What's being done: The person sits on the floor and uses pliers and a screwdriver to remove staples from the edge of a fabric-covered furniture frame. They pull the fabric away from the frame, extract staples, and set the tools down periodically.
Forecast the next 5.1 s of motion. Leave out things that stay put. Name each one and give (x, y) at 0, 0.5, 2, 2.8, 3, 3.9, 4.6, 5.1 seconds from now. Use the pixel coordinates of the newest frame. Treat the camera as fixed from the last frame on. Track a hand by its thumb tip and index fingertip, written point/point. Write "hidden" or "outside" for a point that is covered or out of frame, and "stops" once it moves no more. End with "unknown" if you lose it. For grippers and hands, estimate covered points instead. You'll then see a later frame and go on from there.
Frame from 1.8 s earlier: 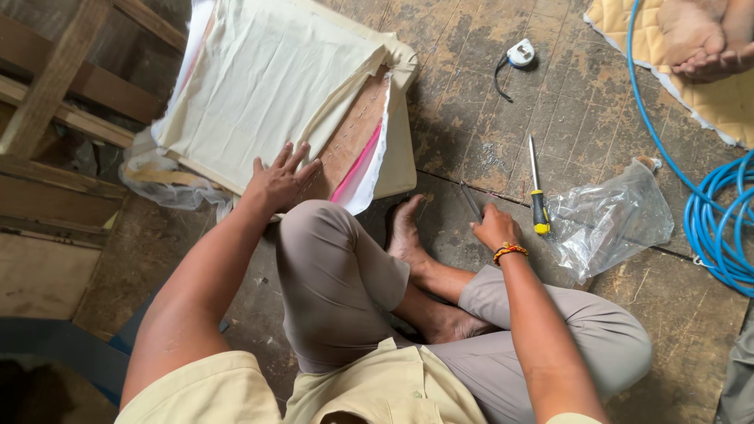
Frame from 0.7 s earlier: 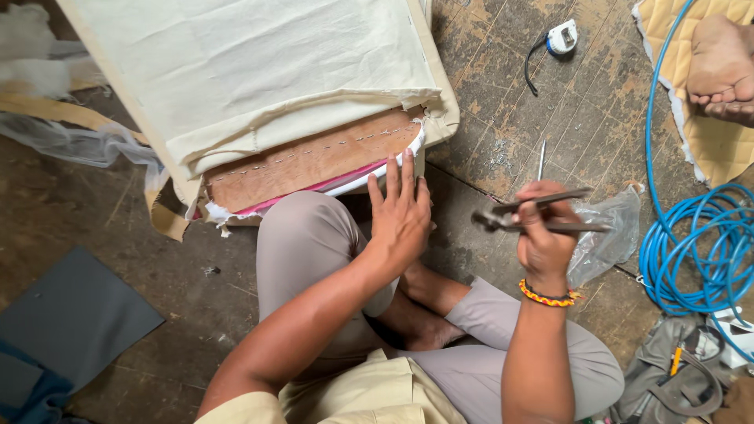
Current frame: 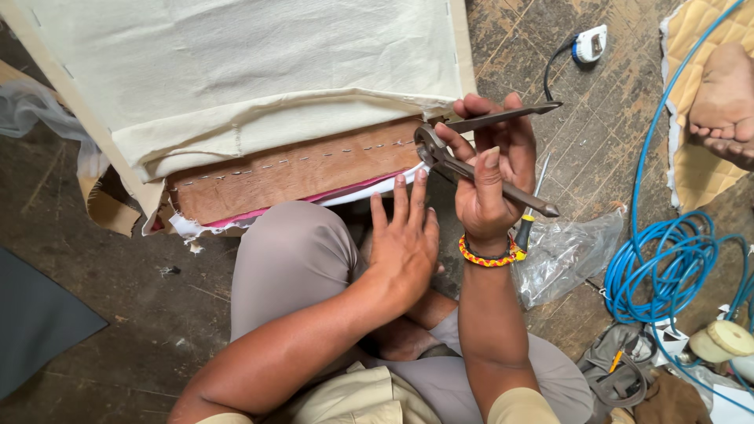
dark metal pincer pliers: (474, 151) (454, 158) (505, 240) (464, 271) (499, 235) (469, 189) (468, 193) (376, 185)
cream fabric-covered wooden panel: (253, 71) (253, 71) (253, 71) (253, 71) (253, 71) (253, 71) (253, 71) (311, 66)
left hand: (437, 263)/(428, 206) (428, 251)/(425, 207) (451, 238)/(452, 184) (436, 243)/(435, 197) (428, 248)/(426, 206) (424, 245)/(424, 212) (294, 228)/(238, 197) (197, 206)/(157, 177)
right hand: (493, 150)/(511, 101) (483, 135)/(469, 128) (522, 228)/(526, 218) (475, 295)/(468, 273) (480, 276)/(487, 250) (459, 224)/(464, 199) (474, 241)/(476, 215) (401, 227)/(401, 202)

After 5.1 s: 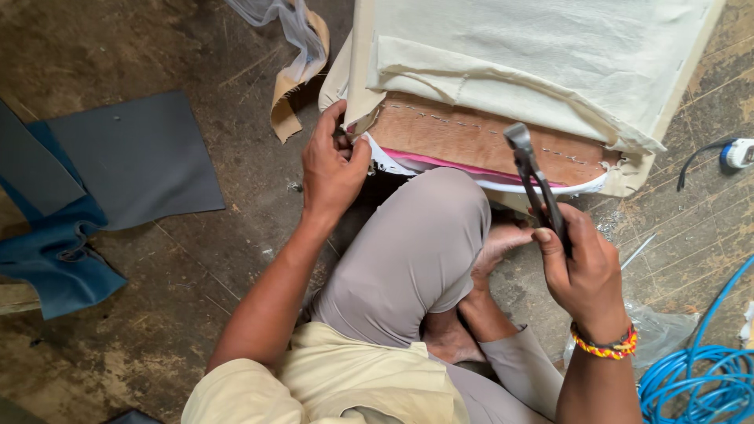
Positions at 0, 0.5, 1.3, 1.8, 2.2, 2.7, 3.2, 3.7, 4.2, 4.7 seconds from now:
dark metal pincer pliers: (534, 183) (409, 150) (413, 142) (461, 129) (467, 139) (406, 135) (396, 144) (421, 137) (516, 156) (554, 204)
cream fabric-covered wooden panel: (524, 65) (532, 58) (537, 52) (534, 52) (535, 52) (539, 43) (539, 40) (542, 36) (539, 43) (542, 52)
left hand: (363, 138)/(343, 101) (369, 142)/(349, 100) (373, 140)/(356, 101) (373, 131)/(362, 104) (361, 109)/(365, 111) (355, 114)/(363, 108) (359, 114)/(364, 119) (362, 115)/(368, 118) (369, 120)/(366, 106) (382, 125)/(392, 105)
right hand: (540, 226)/(551, 206) (449, 183)/(453, 158) (452, 180)/(460, 155) (492, 168)/(498, 145) (494, 178)/(504, 163) (447, 171)/(452, 150) (433, 170)/(433, 139) (451, 170)/(462, 155) (535, 194)/(541, 179) (561, 237)/(563, 224)

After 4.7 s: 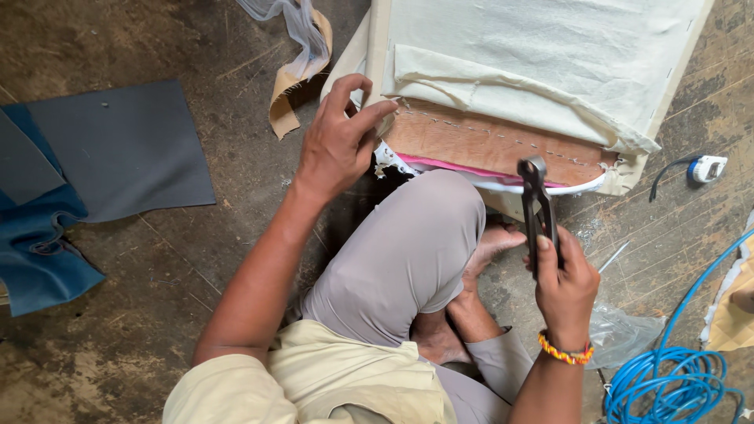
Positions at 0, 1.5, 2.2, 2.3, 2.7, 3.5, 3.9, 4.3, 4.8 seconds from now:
dark metal pincer pliers: (537, 208) (553, 283) (539, 280) (537, 280) (525, 288) (513, 290) (543, 291) (552, 282) (557, 278)
cream fabric-covered wooden panel: (533, 64) (531, 70) (530, 74) (527, 75) (522, 78) (513, 100) (516, 96) (525, 97) (531, 94)
left hand: (379, 125)/(390, 106) (388, 162)/(369, 139) (400, 129)/(379, 125) (403, 130)/(374, 124) (393, 114)/(376, 113) (371, 126)/(358, 126) (369, 129)/(358, 130) (380, 140)/(366, 129) (374, 129)/(368, 125)
right hand: (544, 239)/(545, 228) (544, 300)/(560, 301) (550, 289)/(570, 292) (551, 290)/(568, 294) (519, 316)/(545, 303) (506, 320)/(528, 296) (578, 306)/(585, 318) (611, 293)/(624, 294) (593, 279)/(615, 277)

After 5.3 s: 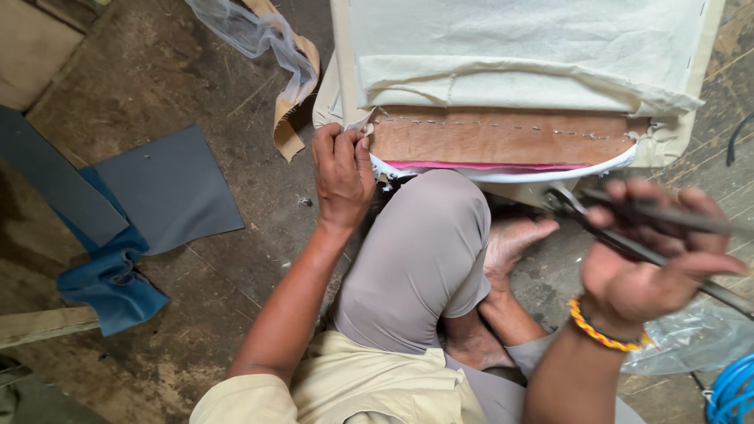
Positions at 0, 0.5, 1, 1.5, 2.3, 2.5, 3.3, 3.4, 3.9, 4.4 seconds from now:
dark metal pincer pliers: (636, 230) (386, 140) (378, 130) (414, 57) (368, 177) (381, 125) (400, 91) (406, 112) (372, 176) (438, 68)
cream fabric-covered wooden panel: (521, 57) (513, 18) (511, 6) (522, 3) (507, 10) (513, 12) (521, 17) stops
left hand: (365, 141)/(360, 137) (368, 139)/(364, 134) (377, 142)/(368, 134) (384, 151)/(367, 139) (376, 147)/(366, 136) (377, 144)/(371, 145) (381, 145)/(376, 144) (382, 142)/(376, 141) (385, 143)/(383, 142) (388, 147)/(384, 148)
right hand: (717, 271)/(669, 214) (383, 144)/(367, 92) (346, 120)/(361, 123) outside/(405, 25) (350, 179)/(341, 140) (361, 111)/(360, 119) (430, 49)/(381, 45) (430, 88)/(394, 46) (349, 177)/(354, 141) outside/(439, 29)

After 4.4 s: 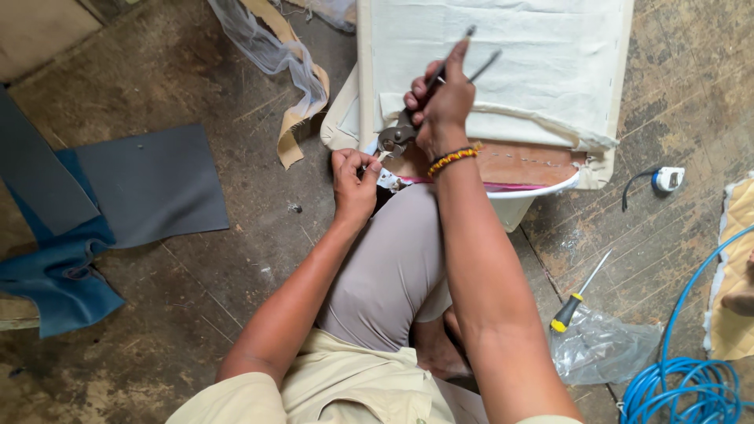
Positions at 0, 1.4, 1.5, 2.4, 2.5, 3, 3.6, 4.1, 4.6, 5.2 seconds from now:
dark metal pincer pliers: (430, 100) (506, 114) (508, 115) (691, 276) (645, 293) (577, 311) (584, 316) (602, 323) stops
yellow and black screwdriver: (576, 297) (576, 297) (576, 297) (576, 297) (576, 297) (576, 297) (576, 297) (560, 292) (546, 299) (538, 275)
cream fabric-covered wooden panel: (495, 71) (506, 96) (510, 101) (507, 75) stops
left hand: (377, 162)/(373, 162) (376, 161)/(355, 175) (374, 165)/(352, 178) (361, 157)/(346, 138) (387, 163)/(369, 115) (390, 164)/(372, 81) (524, 218)/(536, 191) (509, 181)/(521, 175) (526, 212)/(540, 173) (541, 223)/(550, 142)
right hand: (473, 38)/(434, 72) (394, 110)/(431, 91) (392, 112)/(430, 92) (586, 243)/(584, 258) (564, 261)/(569, 280) (499, 277)/(527, 291) (486, 278)/(512, 283) (543, 294)/(555, 302) (527, 308)/(540, 292) (518, 287)/(528, 267)

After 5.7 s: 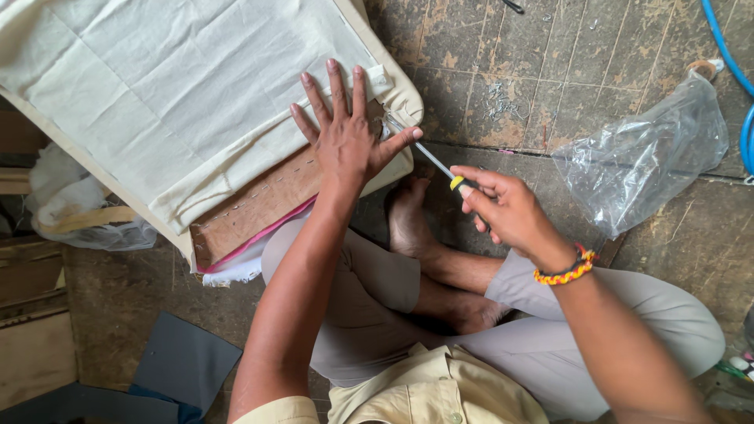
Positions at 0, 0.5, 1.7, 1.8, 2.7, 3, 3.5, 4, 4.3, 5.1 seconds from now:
yellow and black screwdriver: (456, 181) (467, 179) (462, 194) (459, 188) (459, 180) (451, 180) (448, 185) (454, 191) (433, 200) (419, 209)
left hand: (424, 135)/(355, 68) (423, 134)/(356, 69) (419, 135)/(360, 70) (418, 135)/(358, 71) (416, 132)/(358, 72) (411, 131)/(356, 70) (408, 136)/(353, 71) (410, 137)/(352, 68) (409, 134)/(353, 69) (403, 127)/(352, 65)
right hand: (464, 195)/(453, 171) (462, 183)/(450, 166) (449, 183)/(445, 165) (448, 185)/(442, 170) (435, 178)/(451, 175) (427, 176)/(443, 173) (420, 180)/(438, 169) (435, 181)/(442, 168) (434, 179)/(419, 202) (420, 190)/(400, 201)

